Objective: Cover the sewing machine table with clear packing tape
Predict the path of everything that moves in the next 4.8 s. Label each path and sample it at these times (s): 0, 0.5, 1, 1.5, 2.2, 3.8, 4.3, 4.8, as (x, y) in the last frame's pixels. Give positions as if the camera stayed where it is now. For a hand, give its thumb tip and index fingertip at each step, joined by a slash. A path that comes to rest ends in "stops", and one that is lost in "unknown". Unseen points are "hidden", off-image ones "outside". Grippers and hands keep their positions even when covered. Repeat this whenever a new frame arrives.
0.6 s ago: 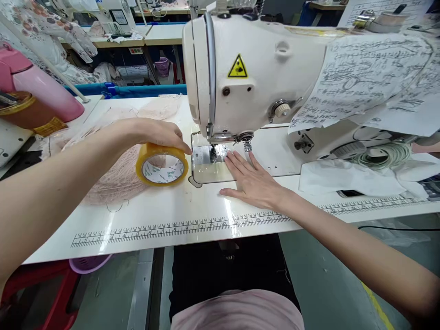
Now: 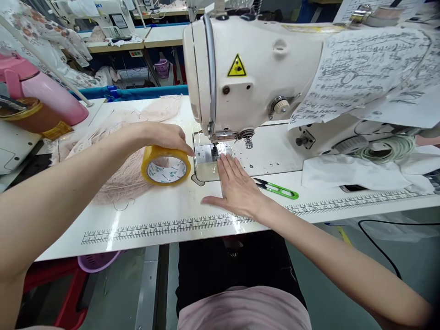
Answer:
green thread snips: (276, 189) (276, 189) (276, 189) (276, 189) (270, 178) hidden (196, 173) (196, 171)
left hand: (196, 155)/(182, 148) (198, 157)/(182, 151) (201, 157)/(186, 152) (204, 166)/(192, 163) (200, 165)/(189, 165) stops
right hand: (201, 198)/(219, 159) (182, 200)/(206, 162) (175, 203)/(198, 163) (190, 197)/(204, 160) (297, 191)/(270, 178) unknown

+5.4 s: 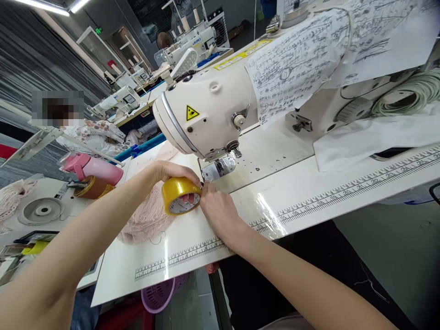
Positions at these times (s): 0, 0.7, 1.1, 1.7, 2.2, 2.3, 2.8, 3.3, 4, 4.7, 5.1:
yellowish roll of clear packing tape: (181, 195) (174, 199) (136, 281) outside (196, 318) (205, 320) outside (249, 325) outside outside outside
green thread snips: (203, 188) (264, 169) (277, 176) (277, 176) (277, 176) (277, 176) (284, 167) stops
left hand: (203, 187)/(201, 189) (184, 190)/(193, 186) (123, 295)/(148, 248) outside/(141, 329) (203, 309)/(200, 273) (214, 309)/(209, 273) outside/(251, 291) (261, 315)/(246, 275) outside/(246, 290) outside/(236, 272) outside/(218, 266)
right hand: (216, 197)/(208, 190) (274, 172)/(269, 159) (200, 215)/(208, 179) (193, 237)/(197, 196) (236, 253)/(232, 243) (247, 246)/(240, 232) (288, 175)/(283, 169) (237, 280)/(254, 264) (232, 286)/(264, 292) (243, 296)/(274, 314) (243, 271)/(269, 293)

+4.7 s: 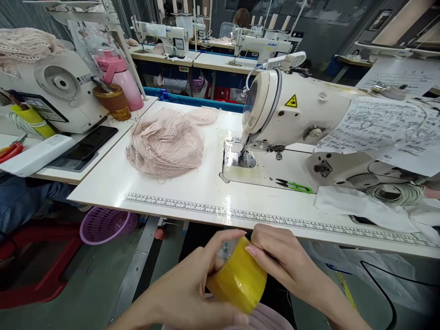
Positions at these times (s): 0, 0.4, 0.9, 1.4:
yellowish roll of clear packing tape: (238, 275) (235, 265) (225, 251) (197, 203)
left hand: (250, 317)/(238, 232) (244, 285)/(225, 221) (244, 248)/(227, 205) (233, 203)/(225, 180)
right hand: (250, 245)/(268, 263) (256, 230)/(268, 251) (247, 218)/(251, 235) (259, 182)/(265, 201)

